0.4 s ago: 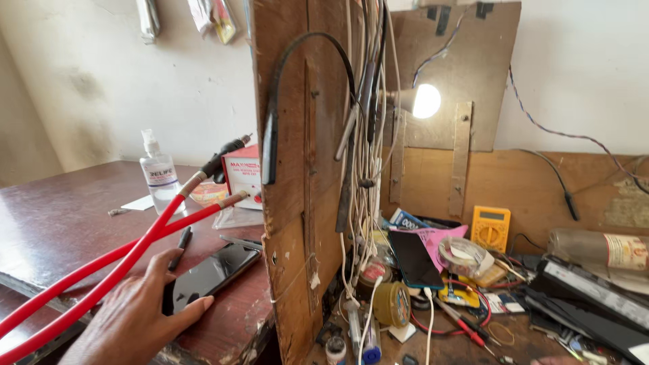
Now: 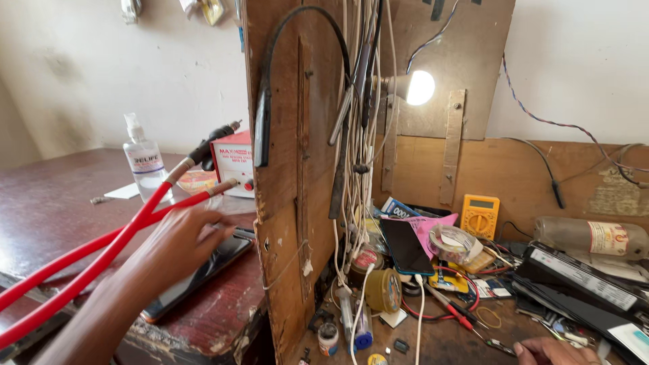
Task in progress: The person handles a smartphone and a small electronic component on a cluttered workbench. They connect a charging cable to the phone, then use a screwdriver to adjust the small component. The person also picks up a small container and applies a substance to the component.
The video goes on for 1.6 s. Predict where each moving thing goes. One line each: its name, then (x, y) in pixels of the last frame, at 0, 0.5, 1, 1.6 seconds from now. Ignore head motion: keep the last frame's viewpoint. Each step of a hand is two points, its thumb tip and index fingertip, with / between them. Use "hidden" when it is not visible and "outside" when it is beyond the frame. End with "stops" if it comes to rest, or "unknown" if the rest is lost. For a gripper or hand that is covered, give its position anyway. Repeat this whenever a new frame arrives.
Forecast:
left hand: (225, 237)/(222, 231) (248, 232)/(249, 224) (256, 231)/(248, 224) (273, 223)/(279, 209)

